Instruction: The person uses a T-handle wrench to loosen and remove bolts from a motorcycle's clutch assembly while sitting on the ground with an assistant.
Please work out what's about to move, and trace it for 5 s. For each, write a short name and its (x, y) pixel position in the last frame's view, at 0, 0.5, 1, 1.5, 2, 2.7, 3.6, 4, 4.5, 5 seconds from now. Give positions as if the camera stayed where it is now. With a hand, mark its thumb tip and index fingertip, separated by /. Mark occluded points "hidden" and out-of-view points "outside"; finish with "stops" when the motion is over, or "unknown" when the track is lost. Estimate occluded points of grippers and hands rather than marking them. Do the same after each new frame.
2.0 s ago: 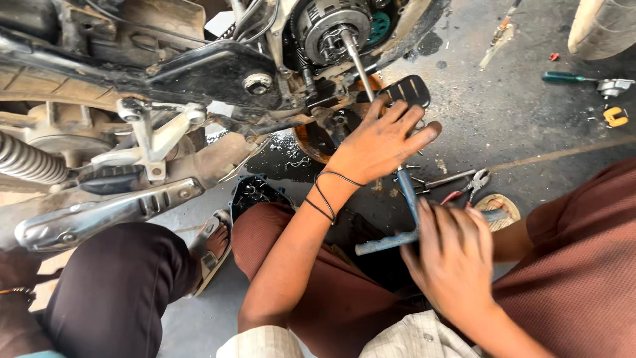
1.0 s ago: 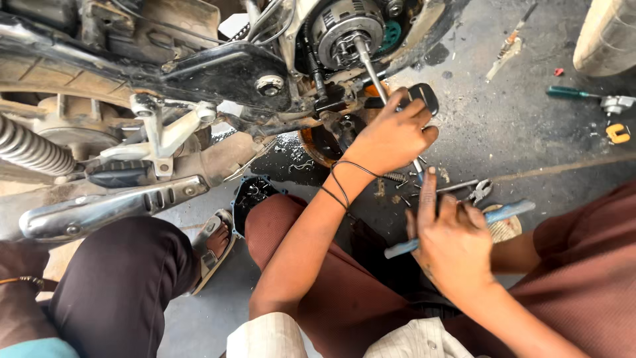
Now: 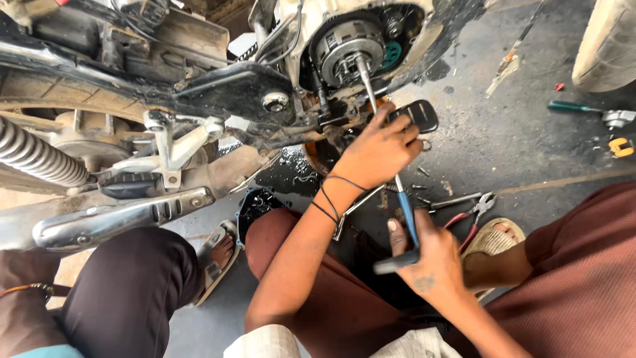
T-handle wrench with blue grip: (393, 161) (401, 168) (406, 167) (401, 163) (405, 167) (407, 165) (414, 167) (412, 178) (412, 179) (418, 179)
left hand: (408, 152)/(406, 152) (425, 179)/(439, 170) (428, 177)/(437, 170) (420, 167)/(423, 159) (420, 165)/(426, 158) (416, 164)/(422, 158) (383, 224)/(375, 204) (417, 234)/(432, 212) (451, 228)/(417, 196) (453, 222)/(417, 191)
right hand: (390, 227)/(406, 226) (432, 203)/(414, 220) (423, 259)/(461, 245) (472, 232)/(464, 216) (414, 260)/(429, 220) (447, 265)/(444, 241) (433, 210)/(415, 217) (421, 241)/(429, 195) (513, 198)/(508, 147) (427, 192)/(408, 183)

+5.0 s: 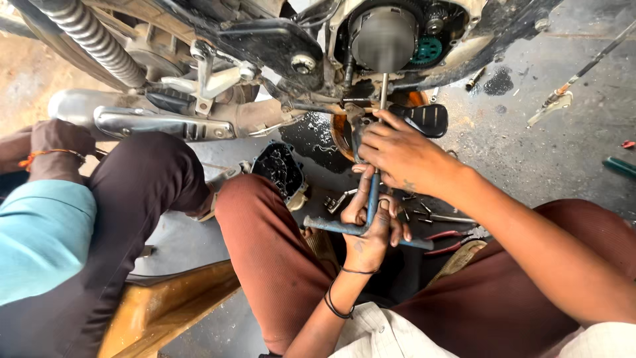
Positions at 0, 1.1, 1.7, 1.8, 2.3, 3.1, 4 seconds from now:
T-handle wrench with blue grip: (378, 157) (370, 151) (376, 147) (378, 149) (385, 145) (387, 145) (369, 141)
left hand: (388, 205)/(373, 168) (294, 186)/(311, 212) (477, 230)/(443, 231) (470, 223)/(439, 217) (355, 219)/(347, 190) (361, 217)/(368, 178) (326, 192)/(353, 195)
right hand: (386, 174)/(369, 158) (372, 238)/(376, 218) (345, 207)/(343, 210) (349, 209)/(350, 202) (376, 189)/(390, 169) (403, 189)/(378, 166) (373, 207)/(382, 210)

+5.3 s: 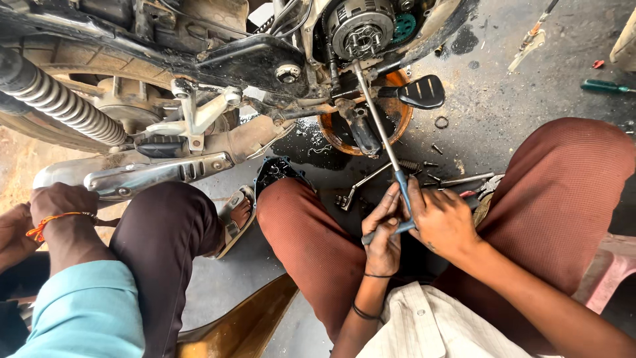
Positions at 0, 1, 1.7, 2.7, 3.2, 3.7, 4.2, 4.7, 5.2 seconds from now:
T-handle wrench with blue grip: (393, 157) (403, 145) (394, 151) (393, 150) (383, 158) (386, 145) (392, 156) (387, 148) (387, 149)
left hand: (393, 223)/(395, 187) (398, 218)/(400, 222) (395, 216)/(394, 221) (394, 217)/(393, 221) (392, 253)/(384, 164) (391, 134)/(402, 142) (393, 131)/(400, 144) (388, 119)/(393, 130) (386, 114)/(393, 126)
right hand: (409, 210)/(415, 178) (409, 213)/(422, 174) (413, 221)/(418, 176) (416, 214)/(417, 176) (382, 208)/(401, 196) (406, 180)/(367, 188) (440, 222)/(411, 222) (405, 220)/(440, 201) (429, 222)/(444, 205)

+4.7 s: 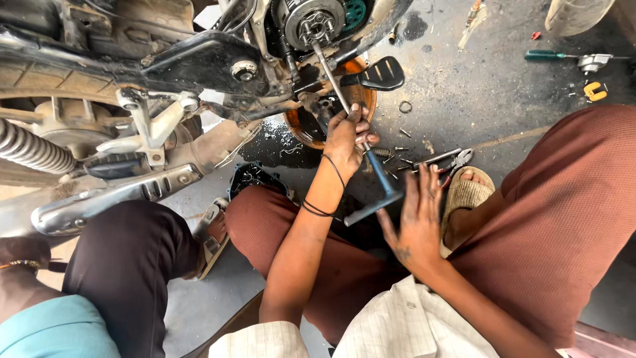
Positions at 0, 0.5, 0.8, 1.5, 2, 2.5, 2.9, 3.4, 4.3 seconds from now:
T-handle wrench with blue grip: (362, 135) (361, 136) (361, 139) (361, 141) (367, 141) (357, 145) (363, 142) (349, 143) (368, 142)
left hand: (357, 106)/(364, 116) (355, 102)/(363, 112) (351, 101)/(361, 110) (347, 95)/(357, 106) (350, 92)/(360, 101) (346, 90)/(356, 100) (344, 87)/(355, 91) (340, 86)/(347, 93) (386, 191)/(371, 165)
right hand: (391, 204)/(422, 178) (415, 201)/(427, 182) (401, 194)/(376, 200) (361, 203)/(388, 159) (422, 182)/(403, 182) (364, 190)/(379, 174) (388, 199)/(392, 187) (361, 213)/(366, 158) (400, 193)/(401, 164)

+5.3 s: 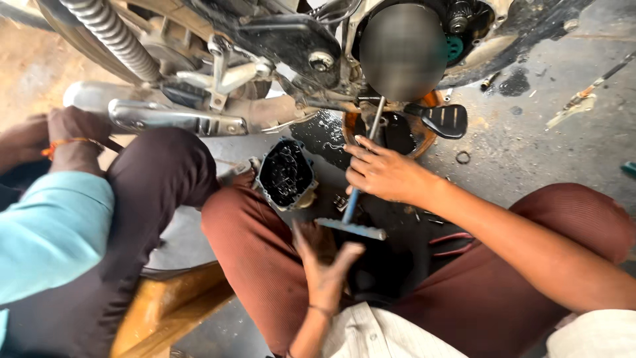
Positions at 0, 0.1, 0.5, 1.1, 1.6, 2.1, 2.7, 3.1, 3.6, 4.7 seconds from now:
T-handle wrench with blue grip: (364, 163) (368, 162) (364, 164) (380, 158) (376, 150) (373, 139) (357, 142) (370, 146) (375, 158) (374, 148)
left hand: (351, 241)/(314, 209) (321, 230)/(355, 214) (358, 206)/(369, 198) (381, 220)/(379, 176) (335, 224)/(361, 217) (351, 182)/(364, 197) (336, 182)/(354, 190) (372, 191)/(362, 195) (330, 218)/(373, 227) (376, 215)/(366, 193)
right hand: (349, 190)/(358, 172) (355, 190)/(362, 173) (371, 184)/(361, 143) (409, 189)/(361, 163) (388, 168)/(372, 161) (397, 165)/(366, 154) (408, 163)/(404, 138) (379, 172)/(377, 159) (363, 158)/(369, 179) (378, 156)/(380, 164)

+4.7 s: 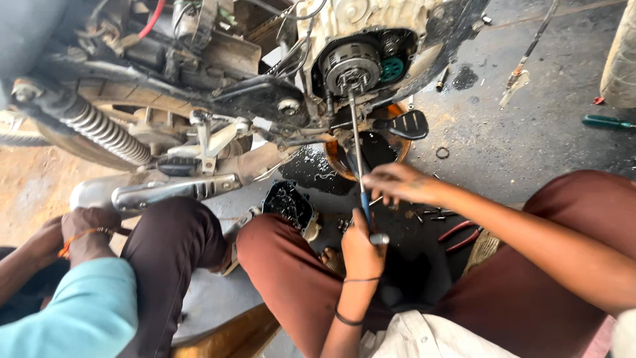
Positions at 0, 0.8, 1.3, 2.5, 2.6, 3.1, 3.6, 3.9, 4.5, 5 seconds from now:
left hand: (380, 234)/(365, 217) (343, 230)/(387, 226) (353, 217)/(365, 210) (362, 239)/(342, 204) (364, 241)/(346, 199) (355, 198)/(369, 182) (361, 175)/(371, 181) (365, 170)/(372, 181) (361, 164)/(368, 179) (336, 240)/(337, 173)
right hand: (366, 181)/(369, 187) (344, 188)/(354, 203) (348, 187)/(353, 200) (368, 245)/(362, 221) (367, 261)/(364, 234) (356, 234)/(356, 233) (359, 217)/(357, 239) (375, 215)/(369, 230) (347, 222)/(361, 213) (352, 232)/(367, 195)

